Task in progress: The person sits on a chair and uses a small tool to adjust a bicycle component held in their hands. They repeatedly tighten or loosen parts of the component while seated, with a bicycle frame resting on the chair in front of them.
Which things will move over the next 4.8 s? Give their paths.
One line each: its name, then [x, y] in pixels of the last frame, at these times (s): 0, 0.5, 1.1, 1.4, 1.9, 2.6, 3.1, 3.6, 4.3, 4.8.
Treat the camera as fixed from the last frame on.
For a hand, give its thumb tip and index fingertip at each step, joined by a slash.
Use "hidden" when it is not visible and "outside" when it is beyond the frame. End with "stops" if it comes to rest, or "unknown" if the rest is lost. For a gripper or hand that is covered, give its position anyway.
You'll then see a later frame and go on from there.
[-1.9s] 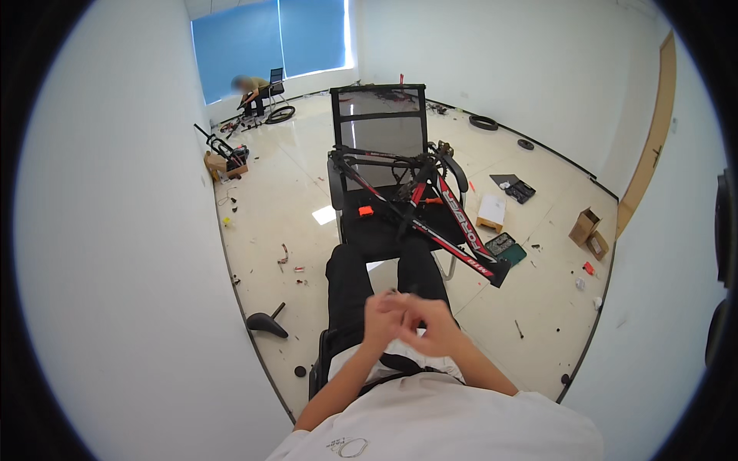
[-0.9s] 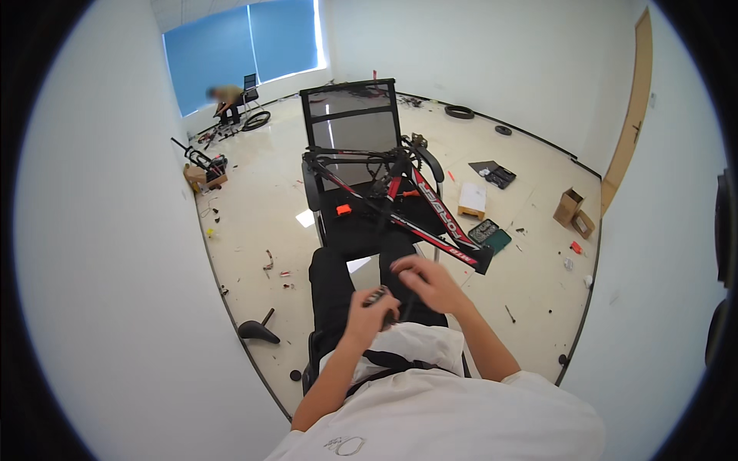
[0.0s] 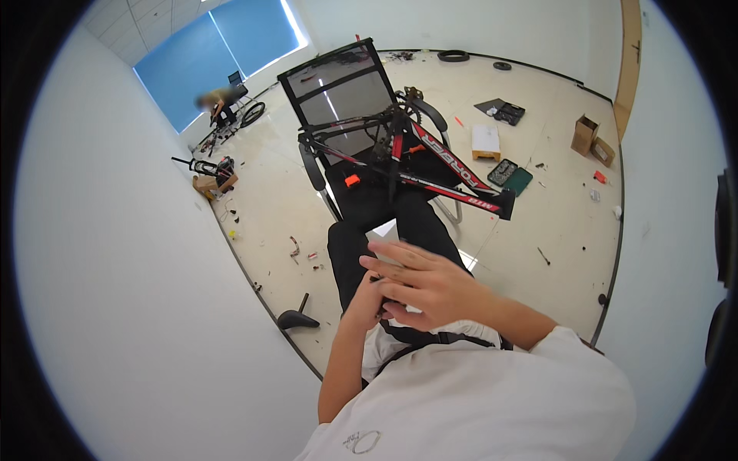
black disc brake caliper: [384, 305] [386, 287] [395, 278] [384, 278] [346, 257] [346, 279] hidden hidden [380, 286] [399, 278]
L-shaped hex key: [411, 276] [402, 275] hidden hidden hidden [374, 261] hidden hidden [397, 330] hidden
left hand: [395, 275]/[401, 283] [397, 276]/[396, 288] [416, 273]/[411, 276] [394, 269]/[394, 277] [363, 270]/[373, 261] [334, 253]/[351, 268] [366, 265]/[380, 273] [391, 274]/[403, 274] [381, 261]/[401, 259] [397, 269]/[404, 277]
right hand: [395, 302]/[384, 287] [402, 288]/[407, 263] [390, 251]/[408, 264] [367, 273]/[394, 280] [338, 263]/[361, 267] [394, 261]/[392, 251] [370, 321]/[337, 282] [382, 322]/[339, 288] [362, 294]/[359, 284] [351, 347]/[371, 332]

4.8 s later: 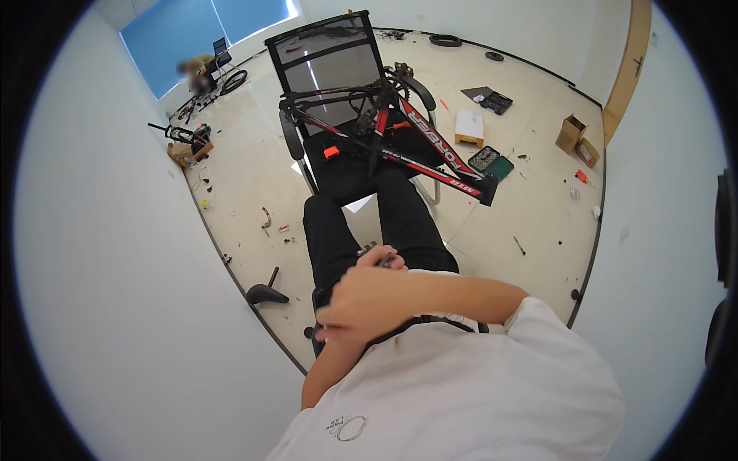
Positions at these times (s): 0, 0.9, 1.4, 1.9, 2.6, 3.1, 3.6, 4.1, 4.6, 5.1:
black disc brake caliper: [377, 256] [381, 254] [330, 249] [346, 248] [394, 265] [375, 266] [371, 255] [361, 255] [352, 254] [358, 256]
L-shaped hex key: hidden hidden [377, 264] [386, 249] [413, 250] [387, 255] [374, 211] [381, 224] [386, 235] [370, 238]
left hand: [375, 246]/[382, 255] [377, 249]/[384, 256] [343, 233]/[342, 244] [365, 238]/[357, 247] [406, 258]/[403, 266] [379, 258]/[381, 270] [386, 249]/[386, 256] [379, 250]/[379, 260] [372, 245]/[366, 249] [374, 252]/[371, 250]
right hand: [328, 329]/[348, 312] [302, 299]/[312, 285] [379, 311]/[370, 300] [368, 260]/[370, 257] [356, 240]/[360, 232] [388, 266]/[394, 235] [379, 232]/[381, 203] [326, 267]/[361, 266] [390, 243]/[392, 238] [347, 202]/[343, 216]

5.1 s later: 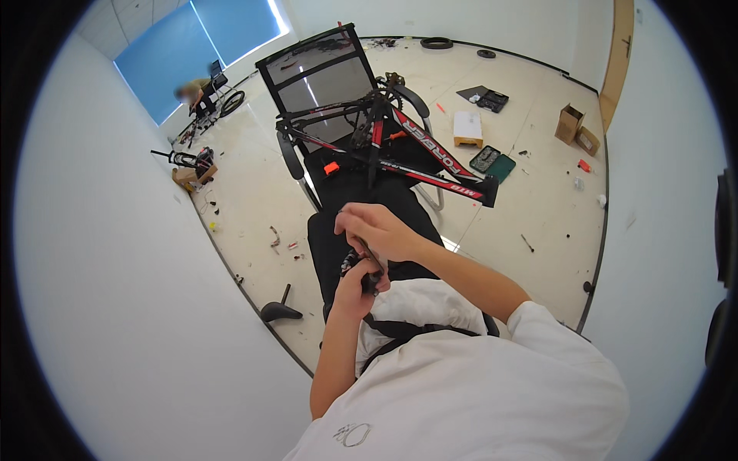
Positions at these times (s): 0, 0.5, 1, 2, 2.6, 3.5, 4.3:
black disc brake caliper: [361, 271] [358, 261] [340, 261] [355, 261] [354, 258] [364, 262] [358, 260]
L-shaped hex key: [370, 252] [371, 248] [369, 247] [377, 243] [380, 248] [386, 258] [371, 223]
left hand: [376, 265]/[373, 264] [367, 257]/[367, 254] [346, 250]/[346, 253] [365, 257]/[365, 257] [368, 258]/[363, 256] [370, 259]/[374, 259] [368, 253]/[367, 251]
right hand: [344, 219]/[342, 233] [333, 218]/[341, 216] [394, 257]/[381, 254] [373, 232]/[380, 226] [364, 238]/[364, 235] [372, 270]/[371, 241] [376, 244]/[374, 208]

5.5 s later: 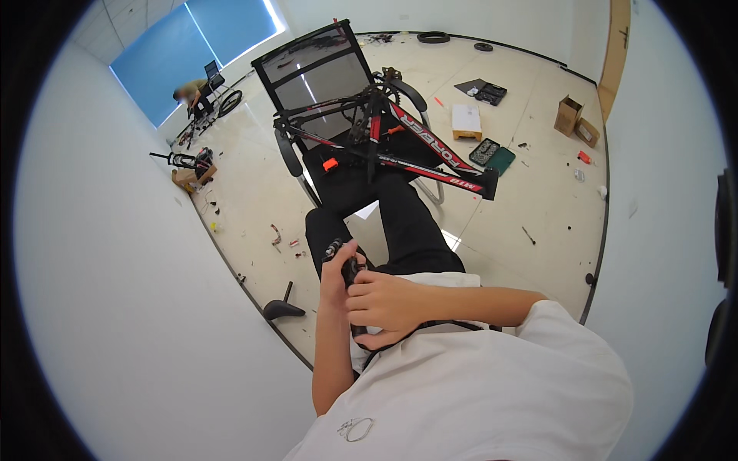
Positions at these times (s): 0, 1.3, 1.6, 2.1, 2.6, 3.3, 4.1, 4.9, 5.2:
black disc brake caliper: [346, 263] [358, 265] [349, 266] [351, 265] [366, 288] [323, 260] [345, 255] [365, 272] [374, 279]
L-shaped hex key: hidden hidden [374, 237] [385, 255] [377, 265] [365, 279] hidden hidden hidden
left hand: [350, 246]/[349, 251] [364, 254]/[366, 258] [364, 259]/[359, 260] [366, 258]/[362, 259] [365, 258]/[363, 259] [333, 245]/[330, 247] [364, 254]/[363, 259] [361, 250]/[362, 255] [379, 262]/[378, 268]
right hand: [362, 338]/[367, 318] [360, 291]/[326, 243] [360, 232]/[354, 185] [379, 255]/[357, 206] [359, 319]/[328, 293] [385, 320]/[364, 313] [345, 295]/[331, 297] [355, 276]/[344, 273] [368, 267]/[366, 252]

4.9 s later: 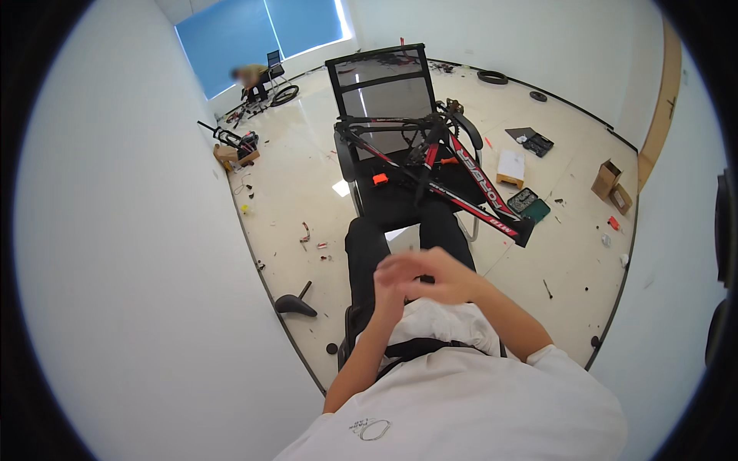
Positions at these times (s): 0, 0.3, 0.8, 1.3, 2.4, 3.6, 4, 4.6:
black disc brake caliper: [405, 285] [411, 294] [405, 281] [414, 279] [404, 277] [383, 271] [412, 281] [407, 274]
L-shaped hex key: hidden hidden [421, 268] [438, 261] [418, 248] [414, 256] [438, 272] [434, 268]
left hand: [405, 264]/[404, 269] [420, 279]/[417, 284] [411, 275]/[417, 278] [425, 271]/[423, 278] [408, 253]/[414, 271] [389, 254]/[393, 262] [427, 273]/[422, 278] [422, 269]/[416, 274]
right hand: [404, 284]/[392, 280] [415, 280]/[416, 266] [420, 292]/[419, 259] [435, 236]/[434, 222] [402, 222]/[386, 221] [415, 252]/[416, 246] [394, 230]/[381, 194] [405, 221]/[389, 199]

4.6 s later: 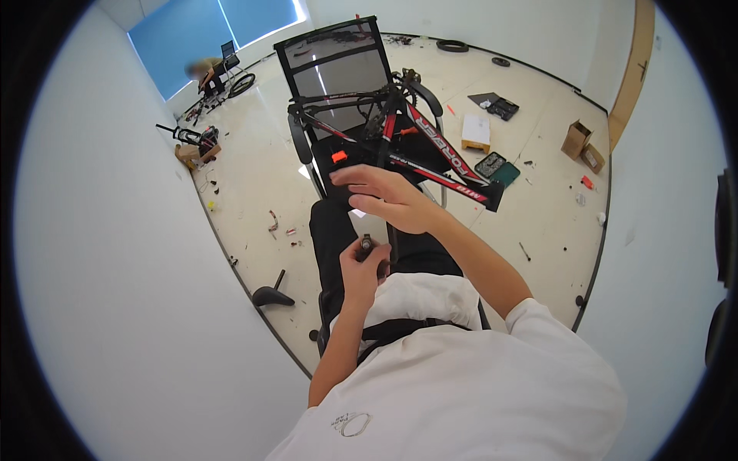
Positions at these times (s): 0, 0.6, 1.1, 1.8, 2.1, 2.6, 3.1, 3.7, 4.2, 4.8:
black disc brake caliper: [370, 254] [355, 249] [351, 261] [358, 253] [347, 252] [351, 238] [353, 243] [353, 240] [353, 254] [348, 251]
L-shaped hex key: [394, 245] [379, 241] [377, 227] [376, 210] [422, 192] [387, 219] [388, 235] [409, 222] [387, 236] [376, 253]
left hand: [385, 247]/[380, 252] [365, 239]/[364, 242] [352, 244]/[361, 255] [366, 237]/[369, 245] [343, 234]/[358, 236] [337, 227]/[347, 219] [336, 227]/[352, 221] [348, 226]/[352, 217] [352, 228]/[348, 239] [348, 230]/[343, 240]
right hand: [356, 199]/[338, 178] [351, 230]/[338, 222] [373, 265]/[370, 230] [375, 230]/[374, 247] [422, 198]/[426, 225] [395, 234]/[401, 252] [396, 237]/[392, 242] [431, 193]/[422, 206] [393, 233]/[393, 254] [381, 250]/[383, 258]

